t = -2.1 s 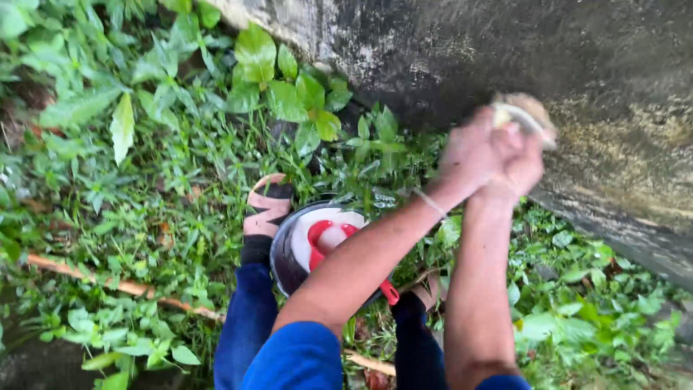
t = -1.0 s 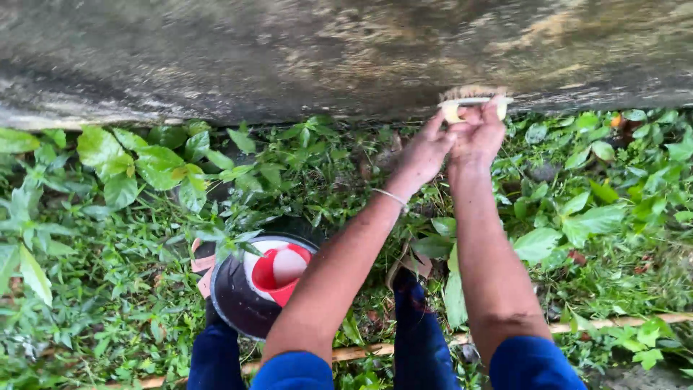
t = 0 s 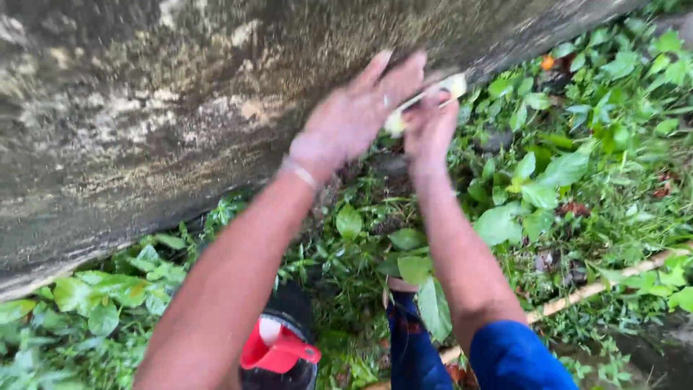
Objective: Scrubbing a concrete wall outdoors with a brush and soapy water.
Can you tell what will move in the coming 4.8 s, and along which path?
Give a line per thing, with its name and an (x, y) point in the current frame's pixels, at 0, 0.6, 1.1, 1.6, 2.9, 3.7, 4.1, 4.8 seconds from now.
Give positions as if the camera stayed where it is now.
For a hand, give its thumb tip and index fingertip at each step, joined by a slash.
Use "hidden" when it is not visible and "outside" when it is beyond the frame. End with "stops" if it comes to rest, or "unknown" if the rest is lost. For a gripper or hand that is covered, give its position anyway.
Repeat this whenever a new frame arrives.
cream scrub brush: (427, 101) (464, 76) (457, 82) (97, 152) hidden hidden outside (115, 286)
left hand: (379, 110)/(418, 68) (399, 85)/(434, 48) (404, 91)/(442, 56) outside outside outside outside (119, 312)/(123, 290)
right hand: (429, 88)/(433, 84) (481, 62)/(479, 64) (467, 66)/(468, 62) (136, 162)/(161, 96) unknown

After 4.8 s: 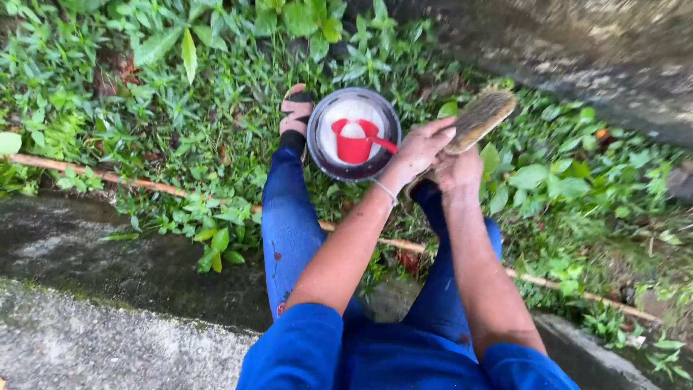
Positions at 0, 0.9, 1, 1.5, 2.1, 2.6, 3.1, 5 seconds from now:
cream scrub brush: (479, 121) (407, 140) (406, 138) (384, 135) (379, 135) (382, 136) (383, 136) hidden
red plastic dipper: (355, 141) (314, 129) (307, 133) (299, 132) (295, 131) (285, 127) (306, 128) (179, 377)
left hand: (450, 132)/(451, 119) (341, 151)/(335, 154) (319, 159)/(316, 160) (315, 148)/(310, 149) (308, 155)/(305, 153) (305, 157)/(297, 146) (318, 159)/(314, 149) (215, 320)/(198, 274)
right hand: (461, 135)/(454, 128) (417, 158)/(412, 150) (415, 153)/(411, 146) (391, 150)/(387, 142) stops

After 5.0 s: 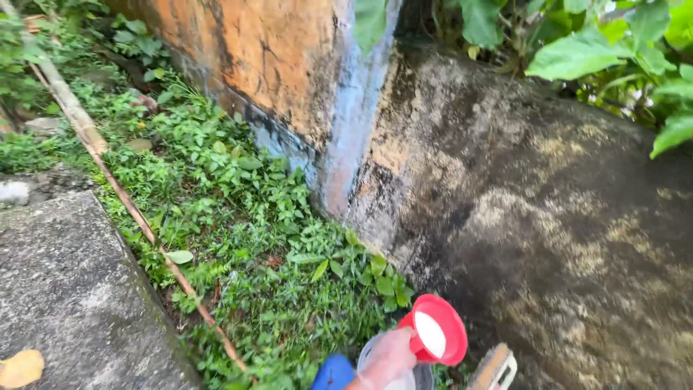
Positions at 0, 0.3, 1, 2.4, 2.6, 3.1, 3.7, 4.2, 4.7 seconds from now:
cream scrub brush: hidden hidden (488, 362) (416, 239) (424, 235) hidden hidden (444, 205) (475, 223)
red plastic dipper: (434, 330) (447, 357) (440, 358) (359, 205) (366, 197) (376, 171) (411, 139) (368, 169) (472, 191)
left hand: (408, 360)/(412, 339) (416, 385)/(419, 363) outside/(424, 378) (334, 217)/(339, 206) (338, 208)/(346, 195) (358, 171)/(365, 168) (397, 134)/(407, 132) (355, 162)/(364, 160) (429, 150)/(439, 157)

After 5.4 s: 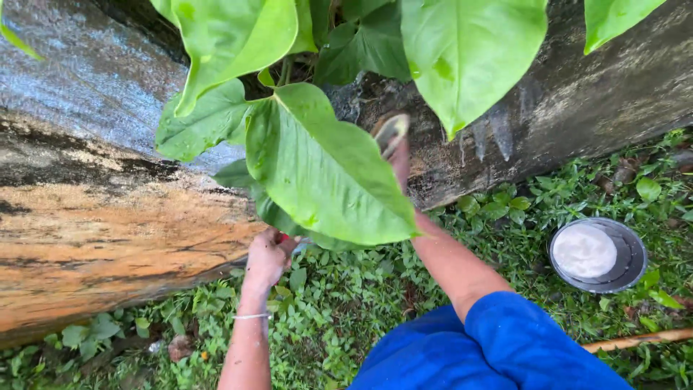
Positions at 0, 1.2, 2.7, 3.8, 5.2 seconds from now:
cream scrub brush: (390, 134) (405, 183) (521, 94) (422, 165) hidden
red plastic dipper: (284, 236) (344, 221) (462, 148) (401, 191) (315, 213)
left hand: (295, 243)/(289, 233) (301, 262)/(304, 244) (409, 152)/(405, 144) (298, 250)/(295, 244) (299, 249)/(291, 233)
right hand: (393, 132)/(414, 122) (393, 193)/(408, 175) (493, 113)/(505, 104) (419, 171)/(427, 163) (439, 195)/(446, 189)

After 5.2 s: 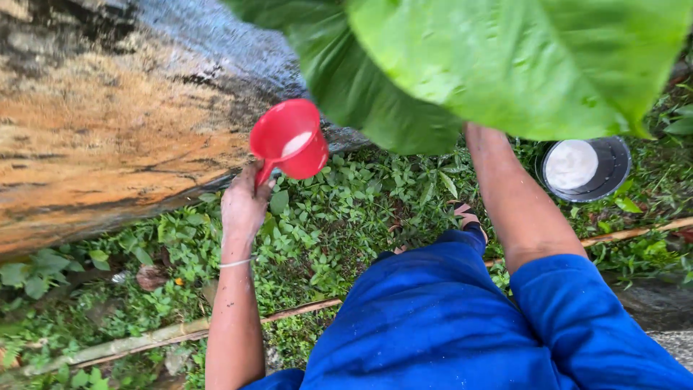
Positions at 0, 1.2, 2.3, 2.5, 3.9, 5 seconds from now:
cream scrub brush: hidden (443, 169) (646, 232) (641, 225) (592, 203) (521, 247)
red plastic dipper: (290, 139) (334, 178) (647, 158) (654, 157) (586, 172) (433, 235)
dark grey bucket: (584, 166) (584, 166) (584, 166) (584, 166) (596, 187) (452, 240)
left hand: (273, 182)/(262, 163) (321, 215)/(314, 193) (621, 183)/(617, 163) (626, 179)/(630, 165) (541, 166)/(534, 167) (469, 238)/(454, 232)
right hand: (438, 116)/(445, 109) (439, 180)/(440, 168) (639, 239)/(645, 233) (637, 233)/(642, 217) (590, 211)/(588, 197) (525, 252)/(514, 238)

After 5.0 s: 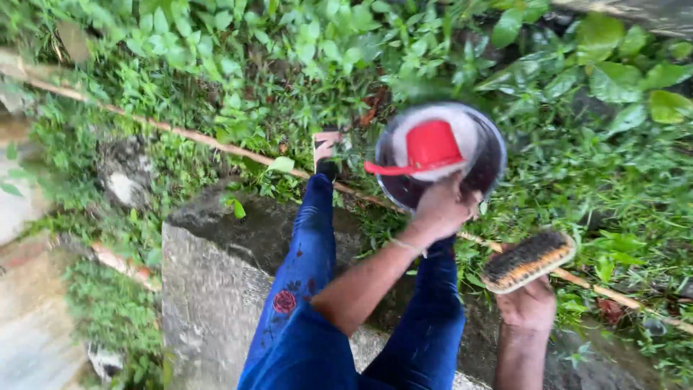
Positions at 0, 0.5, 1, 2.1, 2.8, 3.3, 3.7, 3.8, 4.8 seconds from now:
cream scrub brush: (528, 261) (416, 186) (389, 165) (390, 138) (395, 144) (433, 122) outside outside hidden
red plastic dipper: (431, 146) (351, 74) (373, 80) (352, 83) (349, 85) (312, 127) (249, 106) (191, 88) hidden
dark grey bucket: (441, 157) (368, 82) (403, 94) (403, 94) (403, 94) (403, 94) hidden hidden hidden
left hand: (476, 193)/(464, 166) (347, 94)/(344, 73) (352, 101)/(353, 84) (352, 112)/(352, 109) (333, 123)/(333, 121) (273, 166)/(268, 142) unknown
right hand: (528, 275)/(530, 241) (414, 195)/(423, 168) (388, 178)/(388, 157) (388, 154)/(388, 133) (394, 157)/(399, 131) (424, 140)/(446, 123) outside outside unknown

